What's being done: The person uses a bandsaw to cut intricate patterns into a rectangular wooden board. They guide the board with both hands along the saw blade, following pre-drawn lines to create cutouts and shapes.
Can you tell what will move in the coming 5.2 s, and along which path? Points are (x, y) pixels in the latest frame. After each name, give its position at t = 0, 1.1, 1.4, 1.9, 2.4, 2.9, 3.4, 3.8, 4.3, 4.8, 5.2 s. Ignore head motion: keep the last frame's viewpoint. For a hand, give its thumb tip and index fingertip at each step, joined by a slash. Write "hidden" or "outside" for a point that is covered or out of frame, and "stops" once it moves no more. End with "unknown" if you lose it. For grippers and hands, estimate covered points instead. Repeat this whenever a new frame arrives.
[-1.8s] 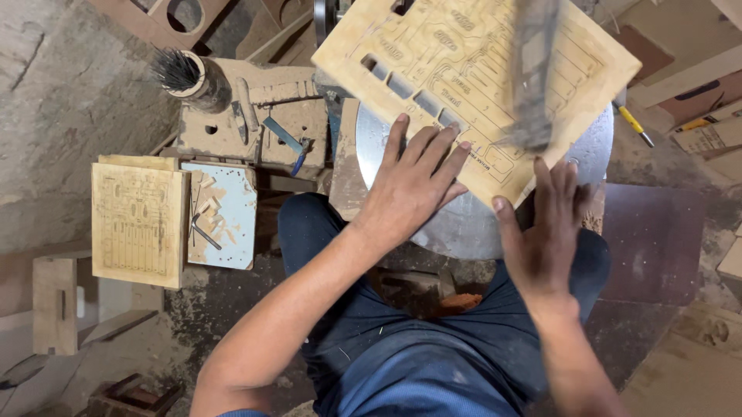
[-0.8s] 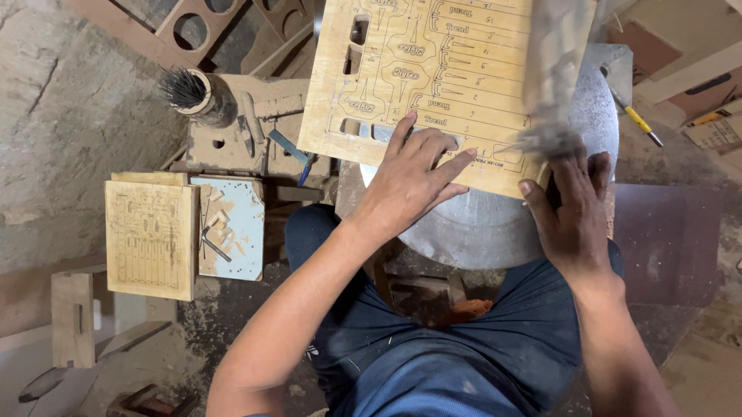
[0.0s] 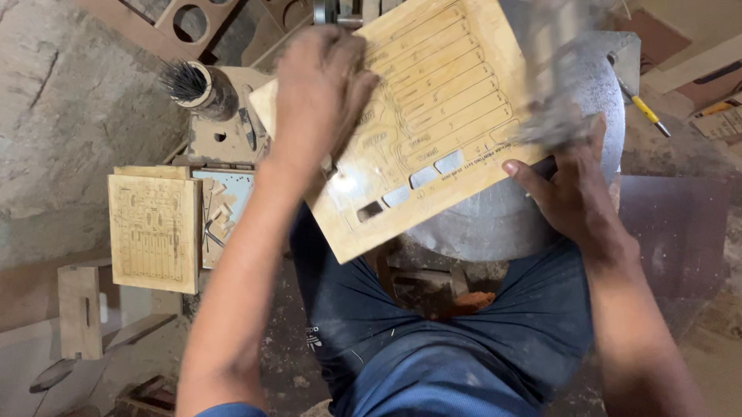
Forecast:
patterned wooden board with cutouts: (406, 116) (418, 198) (418, 196) (420, 197) (420, 198) (421, 189) (426, 202) (441, 206) (453, 224) (483, 183) (462, 195)
left hand: (374, 78)/(359, 50) (345, 228)/(355, 214) (348, 232)/(357, 217) (351, 227)/(356, 209) (476, 204)/(475, 143) (474, 193)/(472, 136) (465, 173)/(477, 138) (472, 166)/(484, 142) (432, 176)/(434, 149) (289, 189)/(281, 181) (259, 158)/(208, 148)
right hand: (505, 168)/(518, 137) (510, 159)/(516, 153) (512, 157)/(518, 144) (524, 153)/(524, 160) (514, 151)/(511, 141) (575, 123)/(558, 106) (517, 216)/(540, 178) (424, 303)/(395, 275) (479, 343)/(419, 312) (464, 292)/(438, 274) (423, 335)/(406, 302)

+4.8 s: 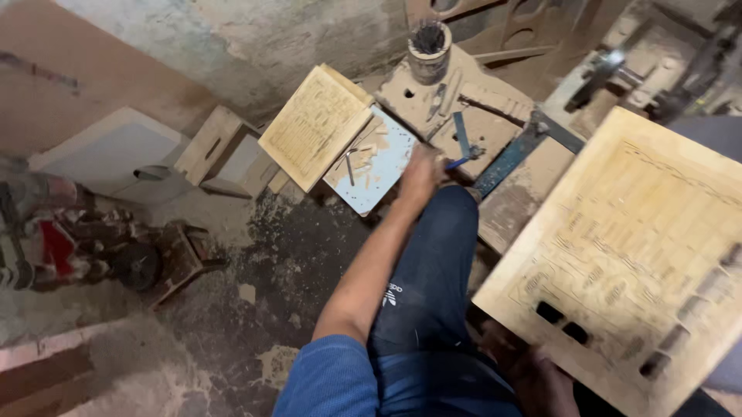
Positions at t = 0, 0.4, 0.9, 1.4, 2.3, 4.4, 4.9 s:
patterned wooden board with cutouts: (632, 266) (634, 253) (614, 247) (663, 245) (602, 243) (641, 247) (629, 233)
left hand: (441, 162)/(439, 152) (447, 122)/(428, 87) (720, 275)/(738, 275) outside (539, 169)/(529, 184) outside outside
right hand: (543, 340)/(516, 313) (501, 339)/(495, 306) outside outside outside/(717, 211) outside outside

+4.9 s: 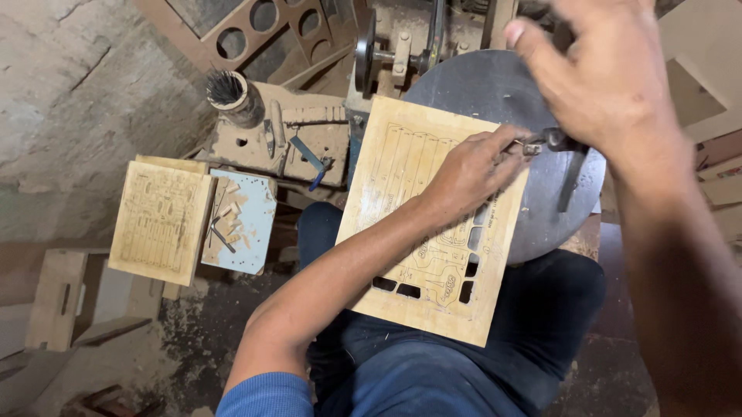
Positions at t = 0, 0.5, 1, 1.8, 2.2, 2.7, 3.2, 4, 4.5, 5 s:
patterned wooden board with cutouts: (431, 218) (438, 226) (420, 211) (410, 187) (413, 201) (425, 218) (429, 222) (433, 226) (447, 222) (466, 238)
left hand: (523, 158)/(530, 138) (486, 175)/(484, 126) (361, 201)/(361, 181) (361, 156)/(365, 142) (356, 187)/(360, 187) (363, 218)/(369, 209) (365, 223)/(374, 215) (369, 228)/(379, 218) (405, 174)/(395, 133) (490, 147)/(499, 116)
right hand: (529, 23)/(540, 10) (662, 25)/(662, 18) (587, 181)/(586, 180) (496, 198)/(521, 165) (498, 194)/(513, 168) (504, 188)/(512, 163) (506, 185)/(514, 163) (508, 186)/(515, 186) (511, 181)/(511, 166) (568, 198)/(572, 180)

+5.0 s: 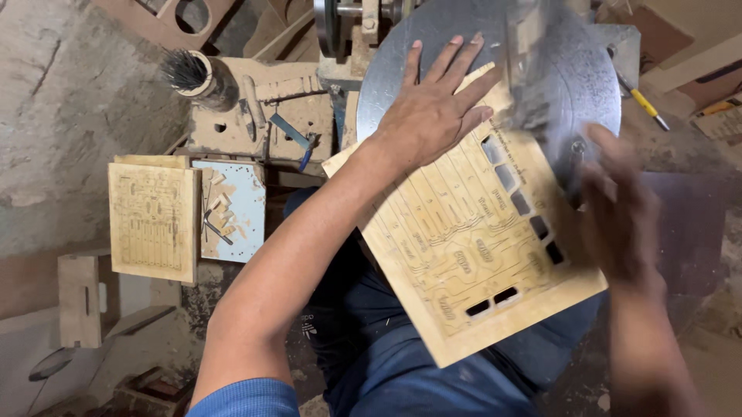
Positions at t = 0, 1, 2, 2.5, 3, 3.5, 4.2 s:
patterned wooden board with cutouts: (466, 218) (555, 205) (565, 196) (592, 147) (605, 110) (562, 81) (550, 74)
left hand: (488, 109)/(499, 67) (483, 116)/(465, 70) (487, 122)/(486, 71) (487, 148)/(485, 96) (491, 187)/(472, 111) (480, 198)/(469, 126) (480, 197)/(468, 126)
right hand: (585, 165)/(590, 142) (638, 278)/(657, 252) (657, 258)/(649, 255) (519, 290)/(527, 261) (585, 253)/(603, 223) (616, 209)/(640, 184) (627, 184)/(643, 164)

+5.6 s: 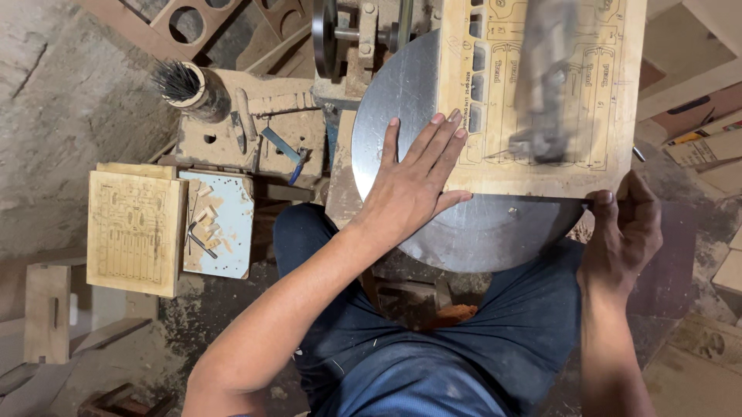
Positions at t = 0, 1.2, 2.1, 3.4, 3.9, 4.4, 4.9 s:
patterned wooden board with cutouts: (537, 79) (428, 69) (376, 113) (391, 172) (395, 210) (408, 226) (410, 222)
left hand: (469, 200)/(459, 132) (459, 200)/(460, 158) (464, 203)/(466, 163) (318, 161)/(301, 146) (333, 221)/(323, 209) (341, 246)/(345, 230) (346, 238)/(336, 213)
right hand: (607, 191)/(623, 175) (490, 191)/(516, 152) (508, 172)/(519, 157) (501, 178)/(509, 148) (499, 170)/(508, 144) (496, 156)/(503, 130) (500, 150)/(502, 133)

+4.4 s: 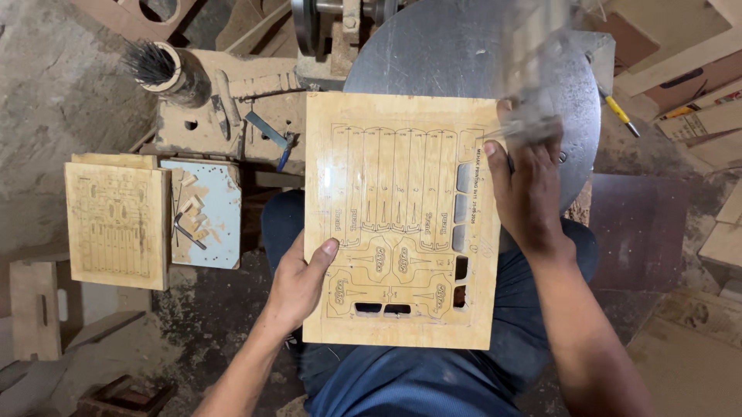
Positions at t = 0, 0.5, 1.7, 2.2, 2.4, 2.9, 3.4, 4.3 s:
patterned wooden board with cutouts: (402, 220) (404, 216) (398, 214) (407, 215) (412, 220) (423, 217) (422, 207) (421, 154)
left hand: (332, 242)/(336, 224) (338, 234)/(327, 207) (454, 201)/(459, 140) (462, 200)/(465, 136) (462, 191)/(467, 136) (457, 164)/(471, 137) (302, 132)/(308, 105) (203, 210)/(162, 198)
right hand: (494, 147)/(501, 118) (497, 140)/(499, 122) (500, 142)/(503, 113) (605, 87)/(587, 93) (561, 116)/(563, 98) (516, 315)/(475, 278) (494, 302)/(468, 276) (405, 287)/(389, 275)

